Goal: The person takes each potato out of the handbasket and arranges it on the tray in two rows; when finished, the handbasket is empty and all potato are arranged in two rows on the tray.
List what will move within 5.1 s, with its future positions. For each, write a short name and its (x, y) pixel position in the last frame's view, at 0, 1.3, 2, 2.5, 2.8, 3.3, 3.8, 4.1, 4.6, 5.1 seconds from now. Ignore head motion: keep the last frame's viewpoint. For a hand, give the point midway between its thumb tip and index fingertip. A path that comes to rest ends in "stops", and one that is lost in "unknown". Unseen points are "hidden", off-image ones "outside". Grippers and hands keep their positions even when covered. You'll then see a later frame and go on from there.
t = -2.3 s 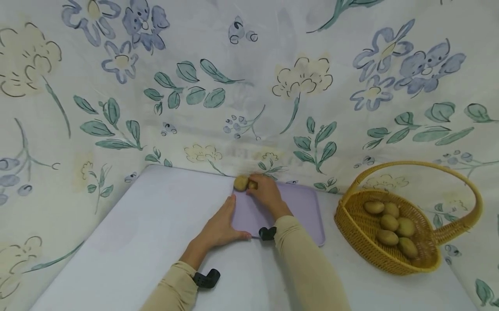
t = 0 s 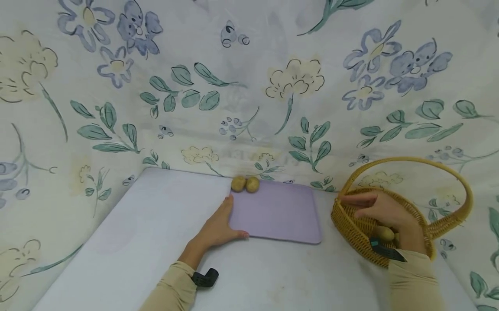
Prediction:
yellow-brown potato: (384, 233) (384, 233) (383, 233) (381, 227) (380, 220) (371, 213) (340, 206) (326, 197) (305, 184) (297, 182)
right hand: (342, 205) (375, 231) (371, 232) (371, 225) (371, 218) (363, 210) (333, 203) (318, 195) (298, 182) (288, 181)

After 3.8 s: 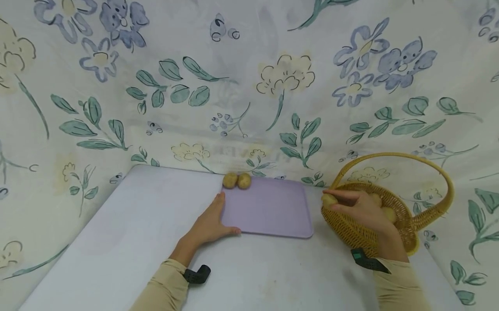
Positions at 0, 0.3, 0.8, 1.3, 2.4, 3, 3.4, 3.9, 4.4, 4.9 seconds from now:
yellow-brown potato: (330, 201) (316, 193) (296, 180) (288, 179) (269, 177) (264, 178) (261, 178) (259, 179) stops
right hand: (323, 199) (309, 191) (289, 179) (280, 177) (262, 174) (257, 174) (254, 175) stops

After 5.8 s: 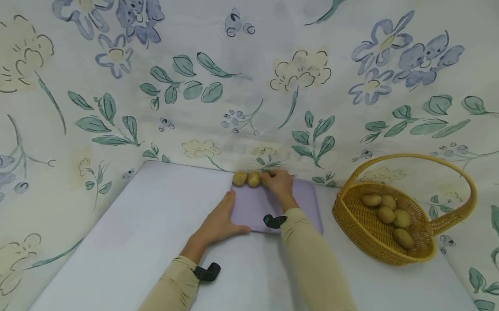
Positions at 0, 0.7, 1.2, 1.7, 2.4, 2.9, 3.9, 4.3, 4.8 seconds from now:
right hand: (259, 173) (264, 174) (264, 175) (264, 174) (282, 174) (308, 185) (369, 197) (373, 194) (369, 191)

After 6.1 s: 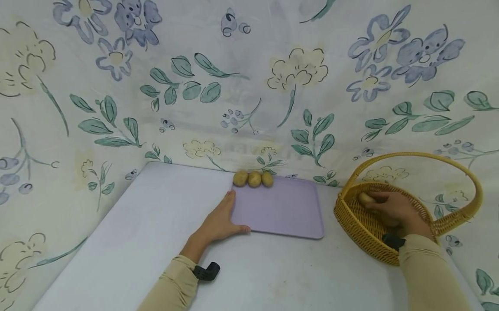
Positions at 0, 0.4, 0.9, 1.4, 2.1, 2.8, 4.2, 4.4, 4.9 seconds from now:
yellow-brown potato: (366, 200) (366, 202) (366, 199) (370, 194) (373, 193) (341, 190) (293, 186) (291, 185) (285, 184)
right hand: (361, 199) (358, 199) (359, 200) (364, 192) (369, 191) (334, 189) (288, 181) (286, 179) (280, 178)

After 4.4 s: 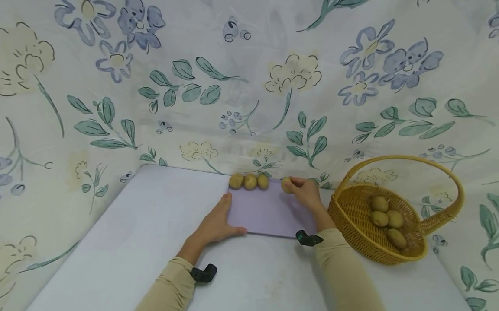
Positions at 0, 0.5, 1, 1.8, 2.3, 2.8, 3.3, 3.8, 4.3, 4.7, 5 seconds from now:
yellow-brown potato: (287, 185) (281, 184) (275, 184) stops
right hand: (282, 180) (276, 179) (270, 178) (270, 178) (272, 178) (273, 178) (277, 176) (283, 173) (294, 182) (318, 194) (338, 199)

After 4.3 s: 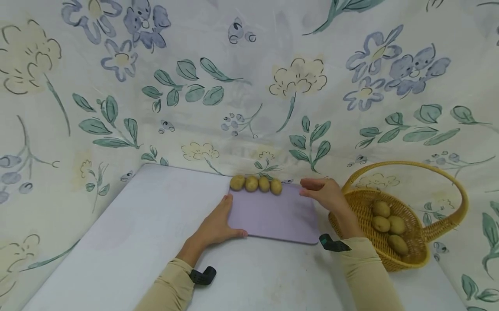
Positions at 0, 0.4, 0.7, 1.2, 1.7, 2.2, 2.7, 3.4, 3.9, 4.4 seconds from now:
right hand: (295, 186) (320, 200) (340, 205) (362, 211) (371, 211) (376, 215) (375, 217) (365, 218) (361, 223) (361, 221)

